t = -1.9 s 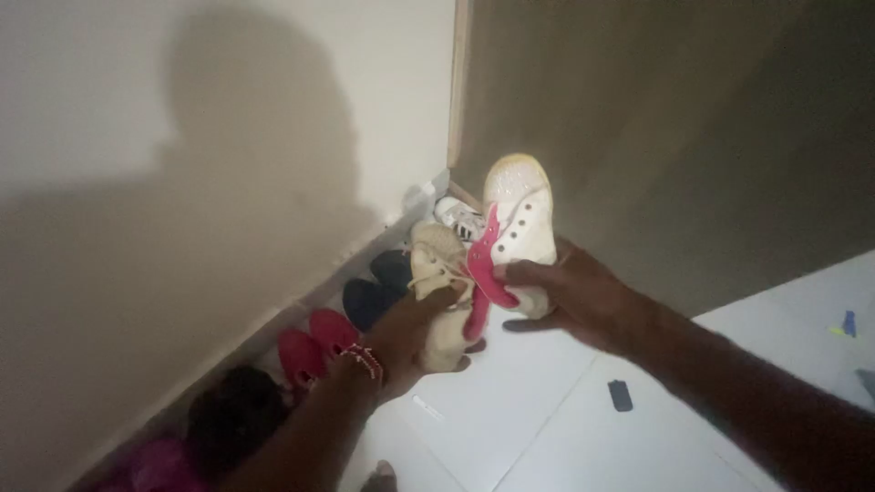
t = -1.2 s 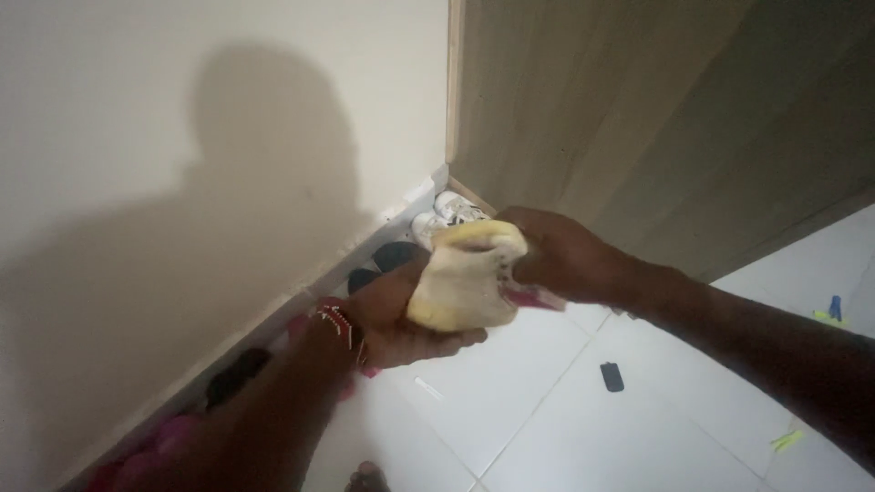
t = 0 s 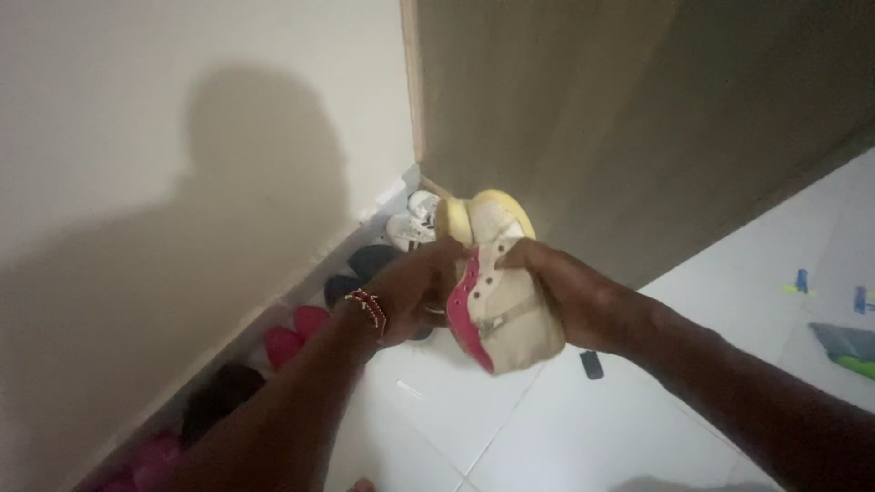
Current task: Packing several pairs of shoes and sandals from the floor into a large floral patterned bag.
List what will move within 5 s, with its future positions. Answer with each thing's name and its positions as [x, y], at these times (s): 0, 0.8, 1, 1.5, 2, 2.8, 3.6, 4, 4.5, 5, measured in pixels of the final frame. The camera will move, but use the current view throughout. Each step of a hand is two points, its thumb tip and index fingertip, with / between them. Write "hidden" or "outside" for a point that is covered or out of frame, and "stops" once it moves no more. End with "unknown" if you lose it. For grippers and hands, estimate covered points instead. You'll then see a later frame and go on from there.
white child's high-top with pink lining: [503, 284] [572, 304] [584, 317] [641, 331] [815, 410] outside outside outside outside outside
white child's high-top with pink lining: [453, 230] [531, 260] [544, 267] [592, 273] [760, 326] outside outside outside outside outside
left hand: [466, 260]/[479, 267] [565, 271]/[552, 287] [574, 288]/[541, 298] [625, 296]/[601, 315] [793, 355]/[763, 377] outside outside outside outside outside
right hand: [505, 261]/[477, 273] [574, 279]/[556, 279] [581, 290]/[574, 296] [688, 300]/[627, 297] outside/[796, 358] outside outside outside outside outside

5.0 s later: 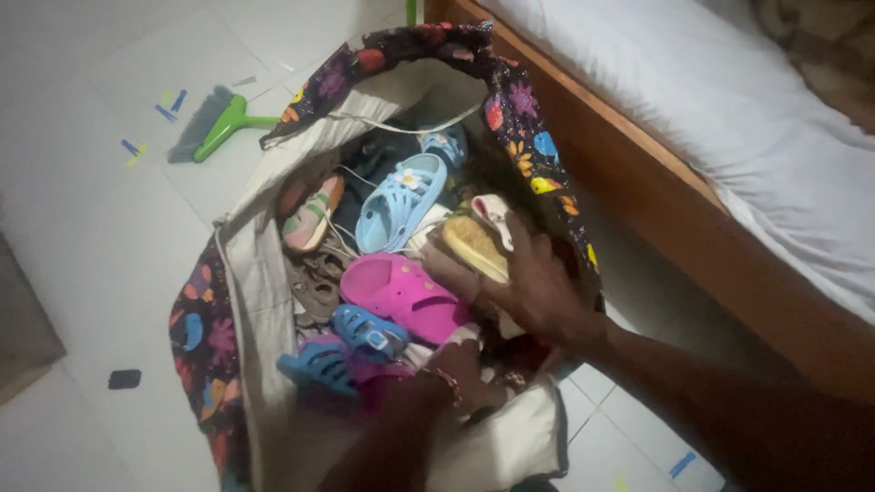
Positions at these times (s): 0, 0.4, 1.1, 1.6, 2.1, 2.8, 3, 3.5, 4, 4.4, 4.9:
white child's high-top with pink lining: [494, 225] [434, 314] [388, 373] [343, 383] [340, 399] [327, 390] [319, 394] [365, 372] [374, 368] [368, 359] [368, 359]
white child's high-top with pink lining: [474, 249] [442, 362] [404, 416] hidden hidden hidden hidden [340, 469] stops
large floral patterned bag: [390, 267] [392, 280] [420, 277] [439, 262] [416, 271] [405, 283] [418, 280] [423, 263] stops
left hand: [505, 393]/[469, 361] [513, 434]/[466, 436] [481, 443]/[462, 425] [398, 397]/[387, 392] [413, 445]/[395, 440] [402, 466]/[379, 464] [415, 444]/[417, 409] [362, 379]/[338, 367] [331, 335]/[339, 340] [326, 313]/[344, 317] [211, 283]/[249, 280]
right hand: [482, 284]/[513, 214] [473, 376]/[459, 286] [443, 394]/[397, 348] [402, 436]/[358, 352] [411, 448]/[353, 374] [391, 422]/[361, 362] [350, 366]/[367, 352] [401, 353]/[386, 334] [392, 331]/[394, 313] [360, 302]/[370, 285] [271, 235]/[277, 245]

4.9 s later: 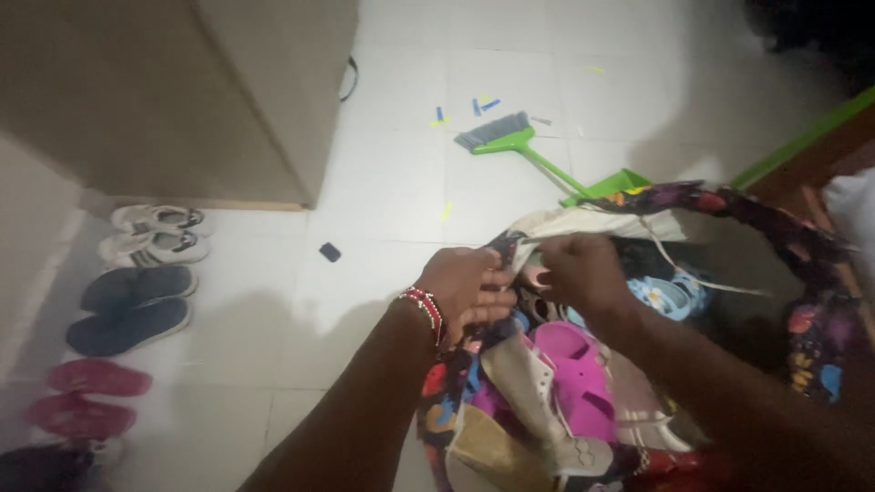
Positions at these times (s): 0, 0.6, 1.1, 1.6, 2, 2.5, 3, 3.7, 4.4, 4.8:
left hand: [495, 256]/[505, 269] [361, 260]/[381, 264] [243, 286]/[272, 286] [108, 355]/[149, 346] [44, 395]/[85, 381] outside outside outside outside outside
right hand: [545, 254]/[538, 262] [458, 221]/[457, 223] [336, 227]/[342, 226] [206, 266]/[218, 270] [124, 296]/[143, 304] outside/[2, 351] outside outside outside outside

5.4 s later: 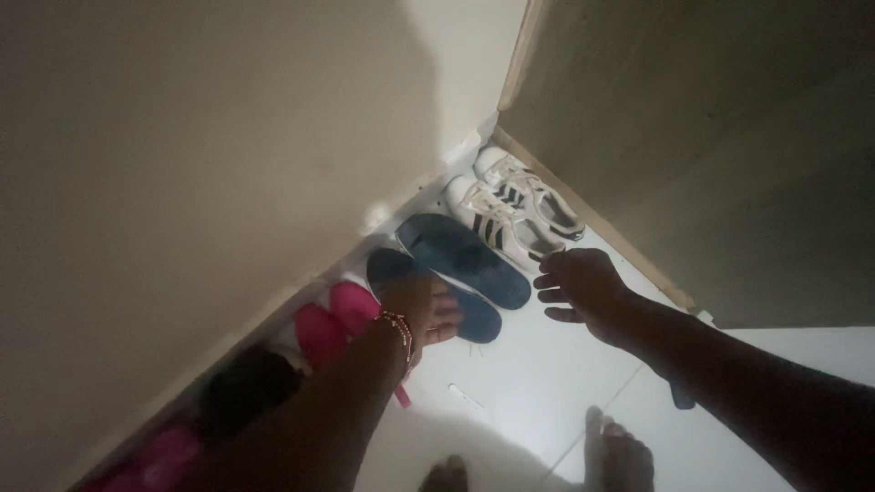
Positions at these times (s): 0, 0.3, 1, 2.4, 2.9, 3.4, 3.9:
white sneaker with black stripes: [502, 224] [502, 224] [502, 224] [502, 224] [493, 188] [497, 191] [488, 204]
white sneaker with black stripes: [529, 193] [529, 193] [529, 193] [511, 168] [520, 180] [533, 188] [548, 180]
left hand: [426, 277]/[449, 296] [441, 272]/[453, 285] [464, 229]/[465, 225] [501, 255]/[487, 251] [497, 219]/[484, 233] [496, 228]/[495, 240] [468, 232]/[470, 241]
right hand: [546, 263]/[542, 272] [535, 247]/[529, 253] [526, 198]/[542, 204] [523, 203]/[548, 193] [545, 204]/[541, 217] [549, 249]/[534, 219] [556, 226]/[553, 202]

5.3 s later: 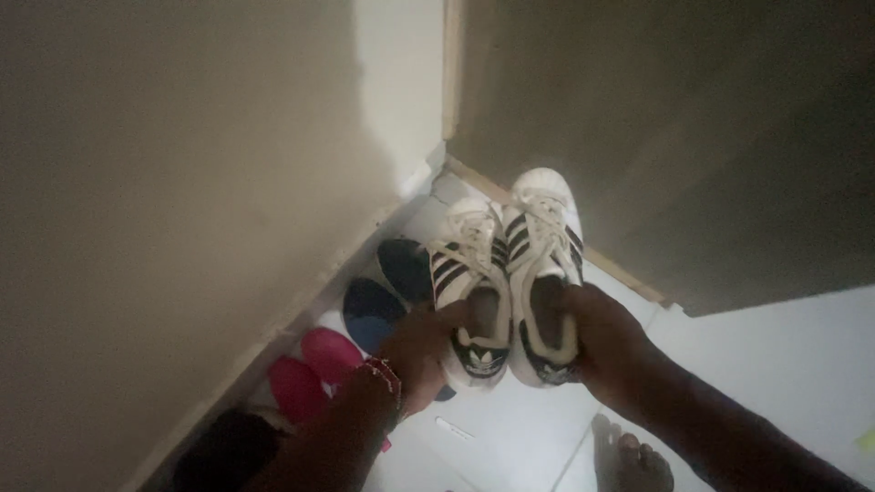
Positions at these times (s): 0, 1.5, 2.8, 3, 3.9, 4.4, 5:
white sneaker with black stripes: [470, 291] [753, 317] outside outside outside outside outside
white sneaker with black stripes: [544, 273] [873, 365] outside outside outside outside outside
left hand: [487, 342]/[499, 325] [748, 308]/[737, 306] outside outside outside outside outside
right hand: [554, 338]/[530, 315] [779, 348]/[739, 358] outside outside outside outside outside

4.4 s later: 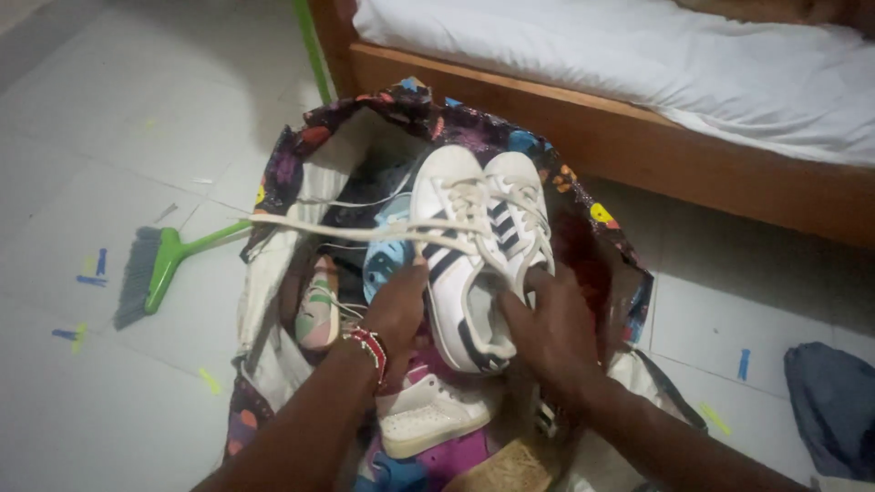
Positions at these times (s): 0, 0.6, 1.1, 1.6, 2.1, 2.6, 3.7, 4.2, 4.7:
white sneaker with black stripes: [458, 257] [430, 337] [417, 348] [396, 342] [403, 344] [398, 350] [403, 390] stops
white sneaker with black stripes: [520, 235] [418, 266] [395, 278] [384, 270] [382, 271] [376, 278] [291, 330] [291, 330] hidden
left hand: [418, 257]/[441, 272] [290, 270]/[315, 292] [327, 290]/[279, 274] [377, 305]/[351, 267] [387, 315]/[352, 273] [388, 316]/[349, 271] [312, 298]/[278, 300] [164, 377]/[156, 372] outside
right hand: [504, 297]/[519, 290] [483, 318]/[481, 300] [438, 328]/[430, 293] [400, 324]/[411, 261] [398, 321]/[409, 258] [394, 321]/[409, 260] [322, 274]/[340, 248] [149, 340]/[193, 328] [31, 459]/[111, 458]

